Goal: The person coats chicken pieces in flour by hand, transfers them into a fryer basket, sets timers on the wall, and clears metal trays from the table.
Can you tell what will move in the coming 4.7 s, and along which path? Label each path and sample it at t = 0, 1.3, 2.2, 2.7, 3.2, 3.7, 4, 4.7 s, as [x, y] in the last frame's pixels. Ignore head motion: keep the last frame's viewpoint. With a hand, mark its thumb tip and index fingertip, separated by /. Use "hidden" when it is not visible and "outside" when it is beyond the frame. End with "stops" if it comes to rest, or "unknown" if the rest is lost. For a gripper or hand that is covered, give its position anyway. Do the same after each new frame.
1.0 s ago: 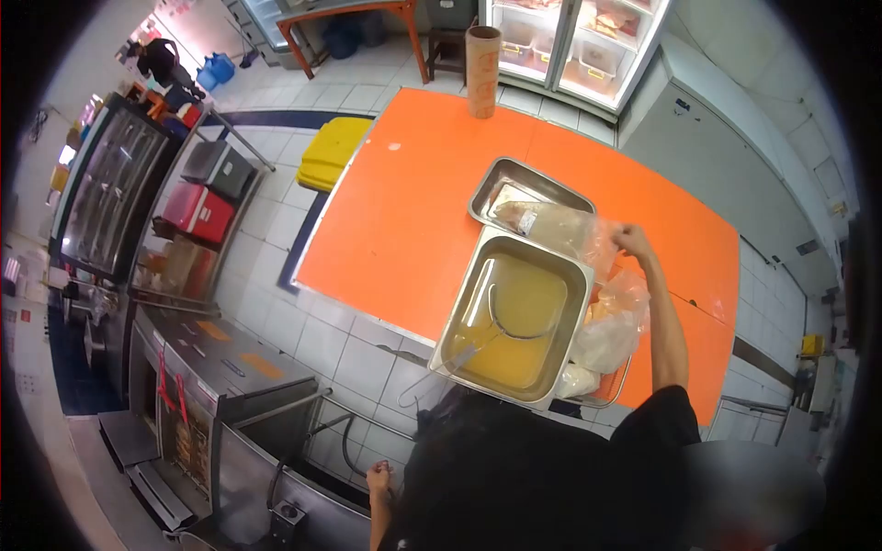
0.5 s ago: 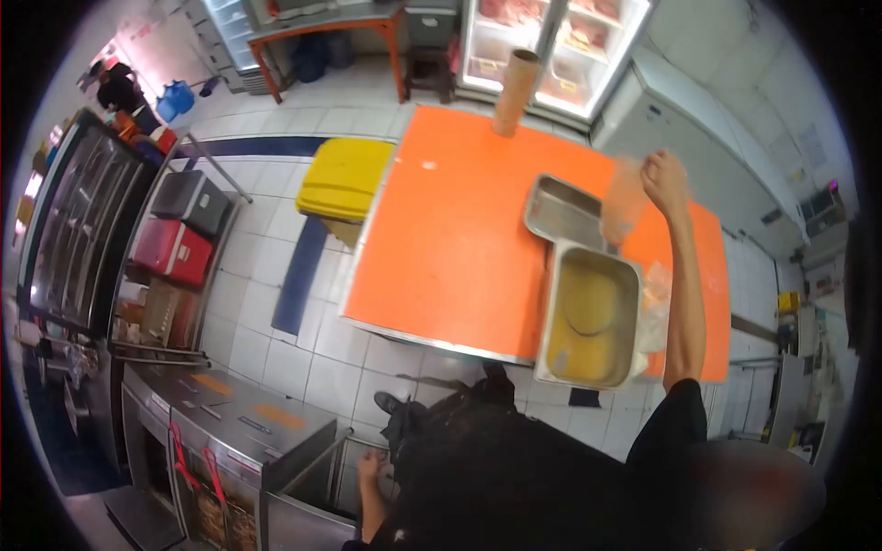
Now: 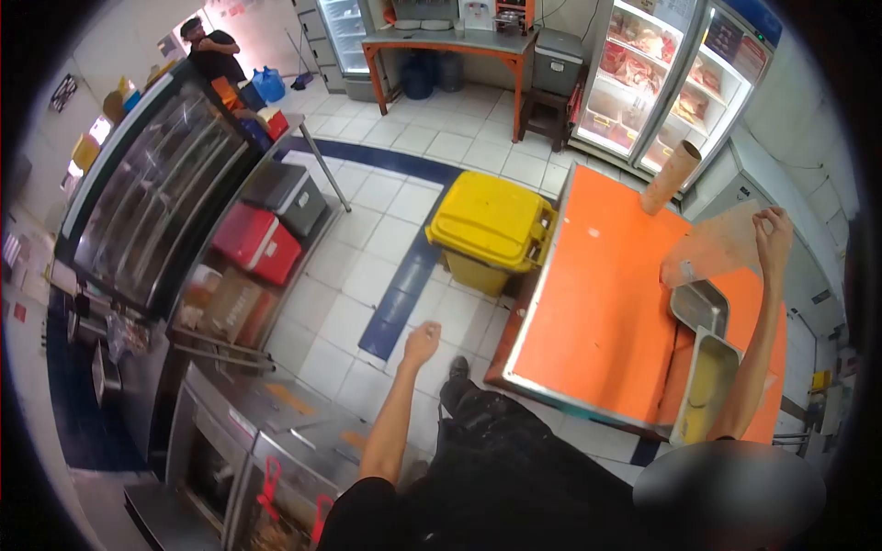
clear plastic bag: [711, 248] [415, 215] hidden hidden hidden hidden hidden hidden
yellow trash bin lid: [489, 219] [503, 171] [497, 195] [499, 216] stops
shallow metal tray: [699, 306] [699, 306] [699, 306] [702, 302] [596, 248] [573, 351] [665, 378] [701, 410]
left hand: [438, 329]/[438, 327] [503, 150]/[502, 146] [466, 168]/[468, 172] [441, 231]/[436, 239] [498, 207]/[495, 228] [546, 314]/[532, 311] [649, 349]/[637, 342] [695, 385]/[684, 387]
right hand: [761, 218]/[763, 218] [414, 226]/[417, 226] [584, 279]/[575, 279] [679, 307]/[675, 309] [586, 302]/[583, 302] [573, 423]/[555, 424] [553, 519]/[543, 516] [627, 516]/[621, 514]

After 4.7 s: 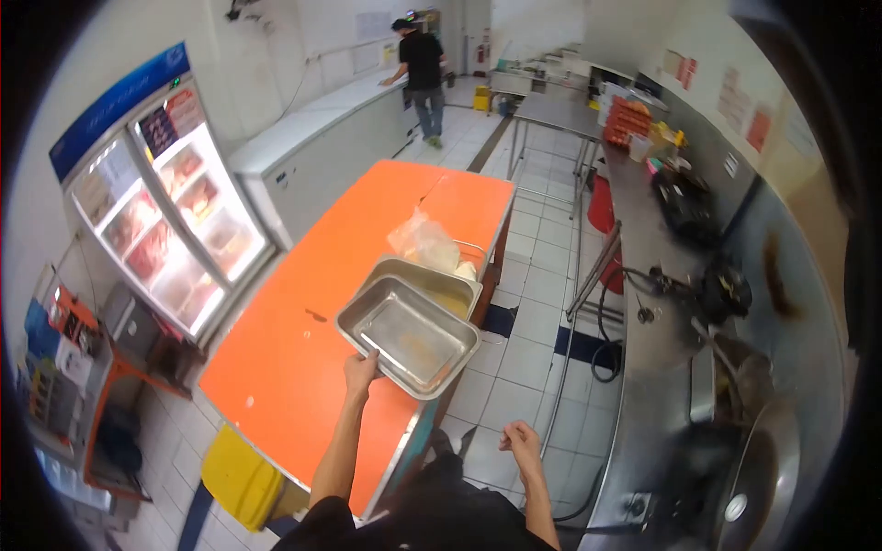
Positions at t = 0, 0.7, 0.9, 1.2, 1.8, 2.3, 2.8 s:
shallow metal tray: [408, 335] [399, 305] [403, 306] [405, 308] [438, 261] hidden hidden
left hand: [375, 349]/[378, 359] [382, 321]/[384, 339] [384, 324]/[382, 342] [387, 328]/[383, 349] [418, 245]/[416, 261] [565, 154]/[562, 156] [524, 183]/[519, 187]
right hand: [508, 426]/[504, 433] [499, 282]/[494, 287] [489, 253]/[482, 261] [497, 243]/[488, 251] [539, 225]/[530, 227] [581, 211]/[580, 213] [584, 185]/[586, 189]

